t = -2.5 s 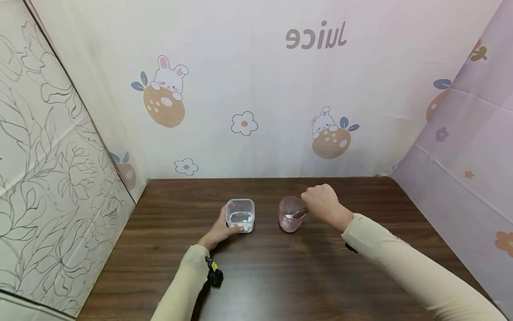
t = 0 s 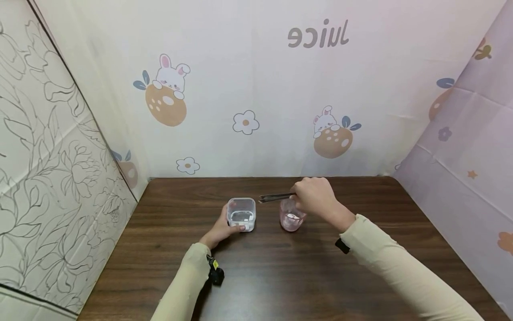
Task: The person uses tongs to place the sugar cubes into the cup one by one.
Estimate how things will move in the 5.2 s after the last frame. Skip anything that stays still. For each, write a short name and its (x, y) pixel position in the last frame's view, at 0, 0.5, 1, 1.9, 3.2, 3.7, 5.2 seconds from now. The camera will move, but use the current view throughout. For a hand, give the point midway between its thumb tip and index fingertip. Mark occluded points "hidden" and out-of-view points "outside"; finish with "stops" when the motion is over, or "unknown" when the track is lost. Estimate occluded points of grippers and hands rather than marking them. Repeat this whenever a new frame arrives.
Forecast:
metal tongs: (277, 197) (262, 202) (250, 212) (246, 215) (246, 215) (249, 211) (284, 197)
white sugar cube: hidden hidden hidden hidden (237, 216) (237, 214) (267, 197)
right hand: (302, 199) (284, 203) (273, 211) (265, 215) (268, 219) (274, 211) (308, 197)

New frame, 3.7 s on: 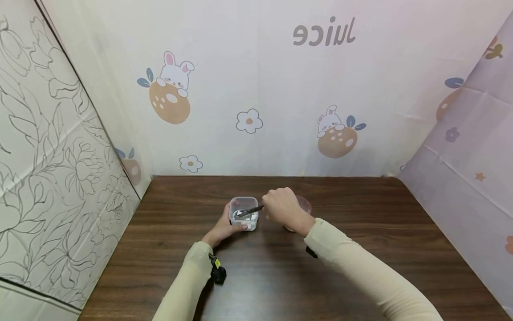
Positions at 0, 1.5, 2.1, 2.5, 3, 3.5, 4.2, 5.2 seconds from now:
metal tongs: (252, 210) (287, 197) (309, 201) (313, 207) (309, 210) (307, 212) (303, 214) (304, 199)
white sugar cube: (240, 213) (270, 197) (291, 201) (295, 207) (295, 213) stops
right hand: (277, 211) (312, 198) (334, 205) (337, 212) (336, 210) (329, 207) (324, 202) (331, 197)

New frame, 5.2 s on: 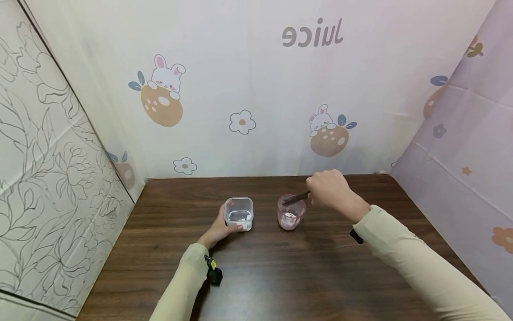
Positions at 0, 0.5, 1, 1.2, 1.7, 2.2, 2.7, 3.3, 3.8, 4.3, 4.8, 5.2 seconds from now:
metal tongs: (297, 198) (279, 196) (258, 201) (254, 203) (248, 211) (247, 214) (245, 214) (243, 214) (245, 212) (250, 207) (258, 202) (265, 199)
white sugar cube: hidden hidden hidden hidden hidden hidden hidden hidden (236, 217) (238, 212) (244, 206) (250, 203)
right hand: (323, 195) (308, 195) (284, 200) (278, 202) (271, 205) (268, 206) (264, 207) (262, 208) (267, 205) (276, 205) (281, 202) (287, 200)

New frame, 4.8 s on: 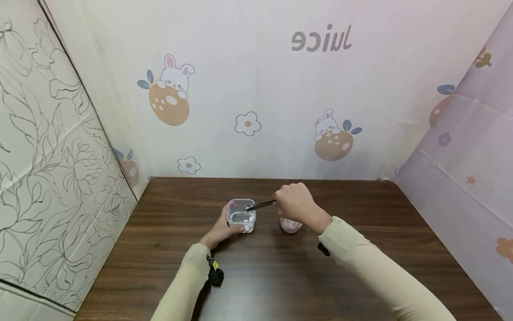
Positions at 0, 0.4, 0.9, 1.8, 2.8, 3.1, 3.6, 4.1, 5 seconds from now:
metal tongs: (262, 204) (269, 202) (283, 199) (305, 199) (308, 208) (303, 208) (301, 210) (302, 210) (304, 200)
white sugar cube: (248, 208) (254, 204) (266, 202) (287, 198) (292, 210) (290, 211) (291, 213) stops
right hand: (285, 205) (292, 203) (306, 201) (329, 202) (334, 213) (329, 212) (331, 210) (331, 213) (332, 205)

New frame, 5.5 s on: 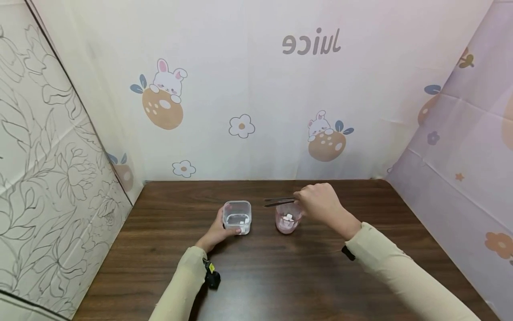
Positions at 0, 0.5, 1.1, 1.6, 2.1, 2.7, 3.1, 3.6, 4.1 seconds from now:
metal tongs: (281, 202) (263, 204) (249, 213) (247, 216) stops
right hand: (311, 202) (290, 205) (275, 211) (268, 211) (262, 207) (263, 209) (262, 208) (262, 211) (263, 212)

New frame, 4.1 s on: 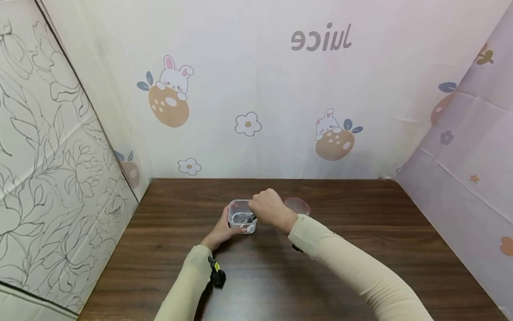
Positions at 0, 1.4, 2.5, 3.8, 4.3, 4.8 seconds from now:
metal tongs: (251, 218) (265, 207) (290, 198) (306, 208) (303, 211) (302, 212)
white sugar cube: hidden (252, 210) (272, 198) (290, 210) stops
right hand: (269, 212) (293, 206) (317, 200) (333, 211) stops

